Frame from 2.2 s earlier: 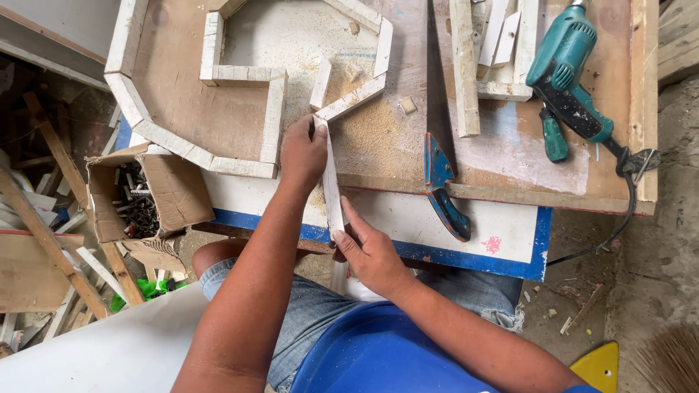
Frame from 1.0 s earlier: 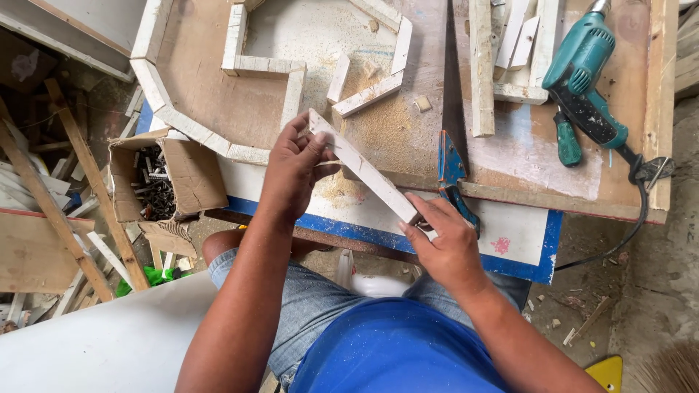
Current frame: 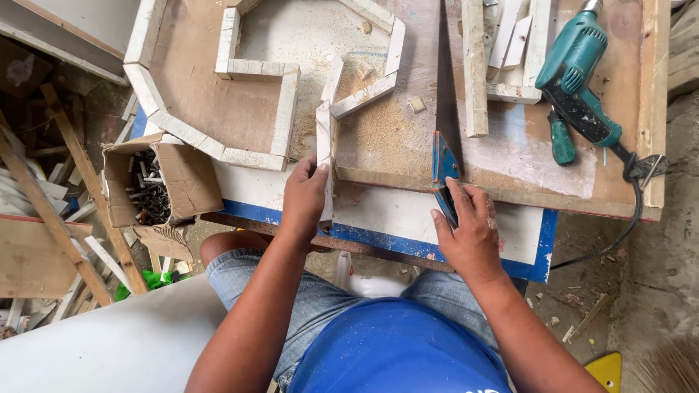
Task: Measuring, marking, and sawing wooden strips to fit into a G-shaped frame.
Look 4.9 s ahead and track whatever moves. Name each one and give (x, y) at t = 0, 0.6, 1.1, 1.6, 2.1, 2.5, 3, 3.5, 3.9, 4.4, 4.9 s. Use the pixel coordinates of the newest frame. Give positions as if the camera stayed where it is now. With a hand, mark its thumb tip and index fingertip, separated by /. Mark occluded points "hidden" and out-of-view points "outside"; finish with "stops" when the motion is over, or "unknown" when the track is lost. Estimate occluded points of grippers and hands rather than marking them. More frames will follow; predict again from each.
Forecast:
hand saw with blue handle: (446, 131) (475, 111) (414, 113) (398, 95) (396, 95) (422, 142) (383, 77) (386, 84) (420, 149) (417, 145) (394, 99)
white wooden strip with angled end: (325, 158) (346, 91) (392, 94) (396, 89) stops
left hand: (321, 164)/(319, 157) (327, 122)/(320, 114) (363, 99)/(363, 83) (369, 83)/(359, 86) (370, 81)/(357, 90) (367, 81)/(353, 93) (368, 82)/(356, 92) stops
right hand: (435, 212)/(447, 180) (479, 198)/(494, 162) (438, 188)/(446, 152) (429, 182)/(433, 150) (428, 180)/(428, 145) (459, 228)/(464, 193) (415, 166)/(417, 125) (420, 170)/(417, 135) (454, 243)/(459, 206) (450, 238)/(452, 202) (422, 181)/(425, 148)

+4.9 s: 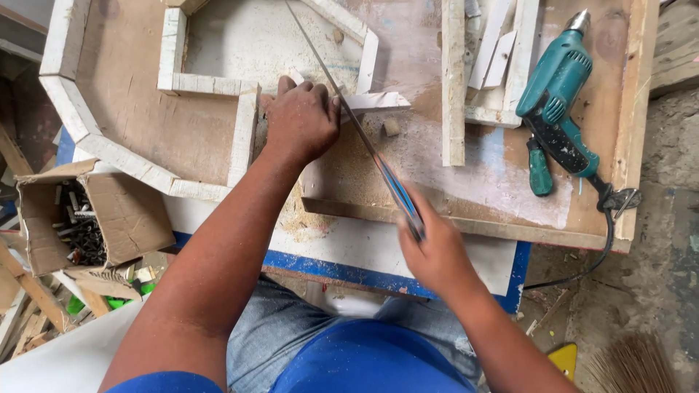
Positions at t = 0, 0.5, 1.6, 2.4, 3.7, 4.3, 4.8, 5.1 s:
hand saw with blue handle: (365, 136) (356, 122) (368, 149) (360, 126) (406, 213) (407, 212) (371, 148) (410, 210)
right hand: (398, 219)/(401, 179) (393, 206)/(390, 163) (402, 231)/(403, 192) (393, 212)/(397, 169) (438, 303)/(446, 260) (447, 305)/(450, 265) (407, 229)/(412, 195) (447, 293)/(453, 255)

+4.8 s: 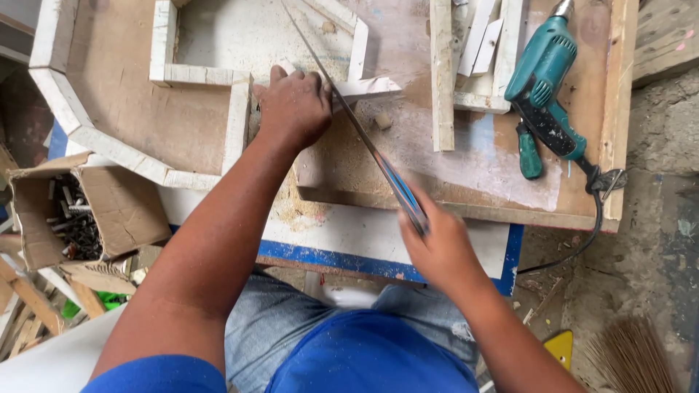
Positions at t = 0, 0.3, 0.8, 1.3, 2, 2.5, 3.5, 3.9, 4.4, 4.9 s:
hand saw with blue handle: (363, 135) (403, 196) (416, 221) (399, 196) (422, 225) (398, 187) (349, 115) (413, 213) (422, 220) (384, 171)
right hand: (400, 214)/(404, 181) (441, 276)/(446, 240) (460, 317)/(464, 270) (434, 274)/(440, 238) (469, 325)/(472, 278) (437, 269)/(444, 229) (397, 199)/(396, 164) (459, 301)/(461, 262) (472, 315)/(472, 276) (428, 252)/(424, 216)

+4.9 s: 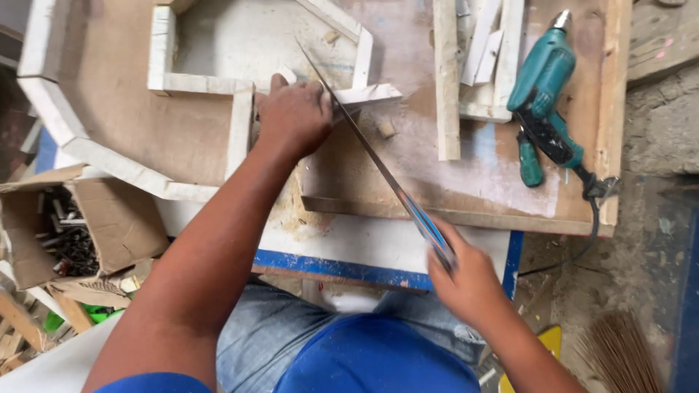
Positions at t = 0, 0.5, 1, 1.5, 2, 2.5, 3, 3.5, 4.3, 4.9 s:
hand saw with blue handle: (387, 175) (352, 121) (364, 129) (505, 142) (521, 143) (520, 133) (491, 112) (484, 114) stops
white wooden strip with angled end: (367, 95) (368, 91) (378, 91) (378, 91) (378, 91) (371, 118) (364, 149) (356, 184) (268, 178) (278, 143)
short white wooden block: (287, 75) (287, 75) (287, 75) (319, 62) (335, 48) outside hidden hidden hidden hidden
left hand: (326, 93)/(317, 108) (329, 88)/(315, 101) (330, 86)/(320, 97) (326, 84)/(311, 67) (332, 81)/(315, 60) (471, 24)/(471, 10) (392, 90)/(388, 71) (370, 199)/(345, 166) (262, 199)/(255, 165) (261, 143)/(251, 124)
right hand: (431, 255)/(426, 218) (398, 206)/(397, 165) (412, 215)/(407, 177) (498, 258)/(505, 242) (508, 209)/(531, 184) (508, 215)/(516, 199) (463, 203)/(489, 167) (369, 208)/(372, 208) (478, 312)/(477, 313) (373, 218)/(366, 208)

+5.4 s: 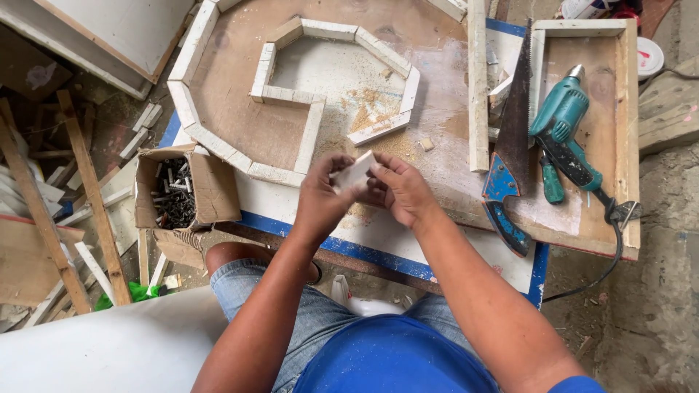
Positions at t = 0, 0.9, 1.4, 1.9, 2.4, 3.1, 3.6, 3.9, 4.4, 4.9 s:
white wooden strip with angled end: (356, 174) (353, 160) (349, 160) (352, 159) (353, 164) (353, 158) (360, 150) (356, 154) stops
left hand: (366, 181)/(353, 163) (349, 169)/(350, 157) (348, 160)/(338, 141) (351, 156)/(343, 137) (352, 155)/(345, 136) (351, 154)/(341, 133) (359, 149)/(354, 131) (352, 154)/(341, 136) (337, 159)/(338, 132) (340, 158)/(340, 131)
right hand: (371, 160)/(368, 154) (353, 161)/(356, 141) (352, 165)/(355, 158) (356, 170)/(355, 162) (354, 174)/(356, 161) (366, 169)/(355, 155) (369, 171)/(363, 150) (369, 170)/(362, 151) (356, 172)/(359, 152) (357, 170)/(359, 151)

